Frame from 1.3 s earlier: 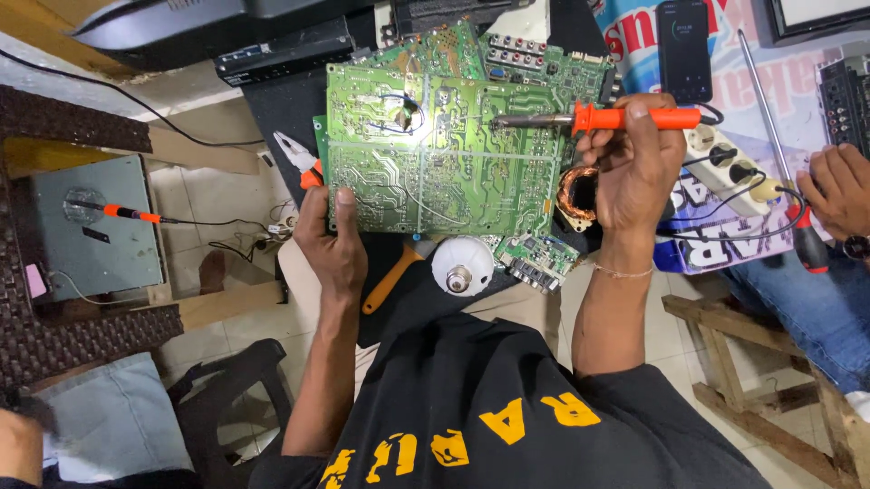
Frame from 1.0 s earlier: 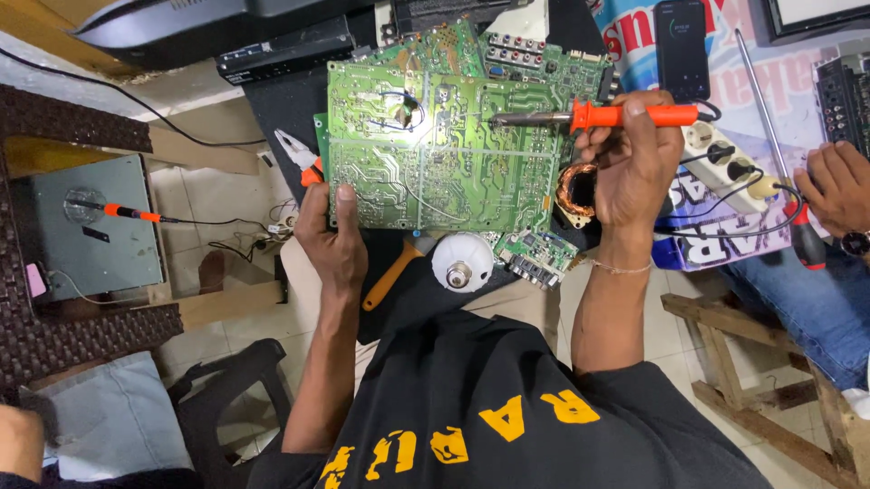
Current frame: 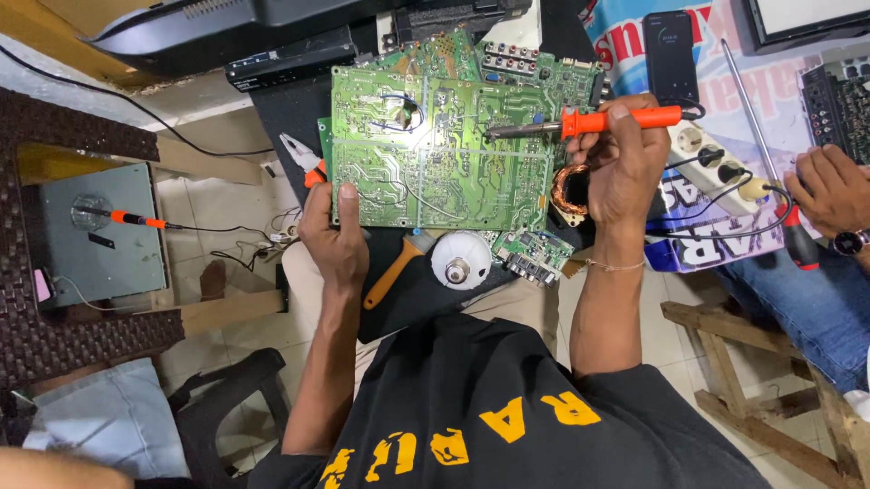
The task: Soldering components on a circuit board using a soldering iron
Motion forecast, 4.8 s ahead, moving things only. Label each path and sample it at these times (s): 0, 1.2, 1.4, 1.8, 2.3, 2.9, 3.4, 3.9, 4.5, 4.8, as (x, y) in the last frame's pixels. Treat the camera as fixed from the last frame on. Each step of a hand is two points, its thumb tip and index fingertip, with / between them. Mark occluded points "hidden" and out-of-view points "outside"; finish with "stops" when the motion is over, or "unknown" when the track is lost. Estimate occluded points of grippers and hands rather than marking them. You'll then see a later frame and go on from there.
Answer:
orange-handled soldering iron: (583, 124) (573, 127) (574, 128) (576, 127) (576, 128) (573, 127) (581, 127) (574, 129) (562, 136) (562, 136)
left hand: (346, 187)/(353, 205) (344, 187)/(353, 206) (344, 187)/(355, 205) (344, 186)/(352, 205) (344, 186)/(353, 207) (345, 188)/(343, 219) (345, 190)/(347, 218) (345, 190)/(345, 218) stops
right hand: (616, 104)/(604, 110) (604, 107)/(592, 111) (604, 108)/(592, 112) (607, 107)/(595, 113) (608, 106)/(597, 112) (602, 109)/(599, 116) (613, 108)/(606, 117) (603, 110)/(599, 119) (588, 122)/(590, 124) (588, 123)/(589, 122)

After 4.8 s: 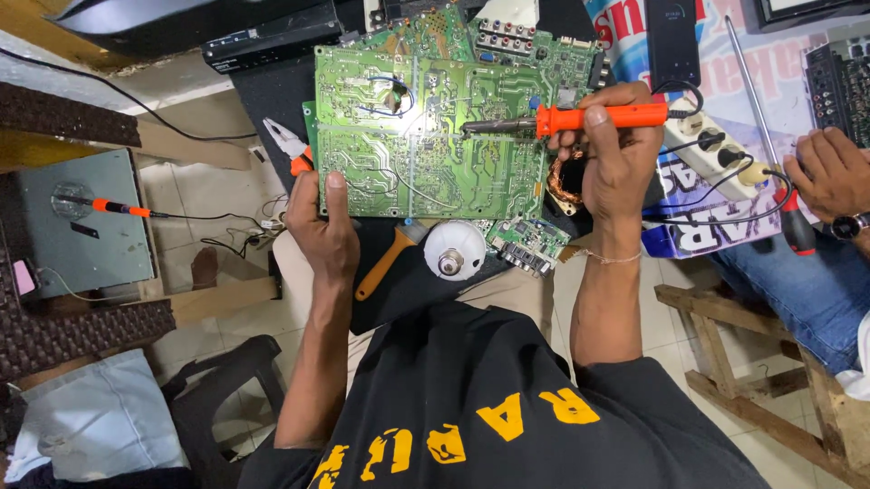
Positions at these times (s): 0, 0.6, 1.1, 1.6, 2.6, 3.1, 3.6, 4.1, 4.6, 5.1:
orange-handled soldering iron: (561, 121) (570, 121) (561, 122) (560, 128) (562, 127) (563, 125) (561, 126) (562, 125) (588, 117) (574, 119)
right hand: (589, 107)/(590, 107) (600, 107)/(599, 108) (589, 110)/(588, 109) (585, 117)/(589, 117) (587, 117)/(592, 114) (592, 112)/(596, 112) (589, 115)/(591, 113) (591, 112)/(594, 111) (621, 98)/(621, 108) (602, 104)/(599, 107)

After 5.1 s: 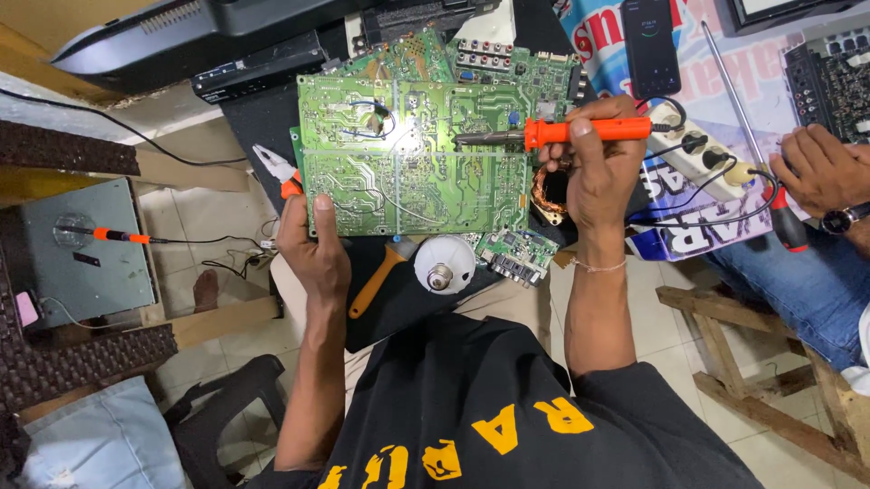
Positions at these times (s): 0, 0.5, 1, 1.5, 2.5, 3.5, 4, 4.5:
orange-handled soldering iron: (549, 133) (547, 139) (549, 145) (548, 143) (545, 145) (561, 141) (561, 149) (555, 147)
right hand: (574, 118)/(573, 120) (572, 126)/(573, 127) (577, 136)/(577, 135) (578, 130)/(578, 132) (570, 133)/(573, 134) (590, 125)/(594, 130) (592, 141)/(594, 138) (584, 140)/(585, 137)

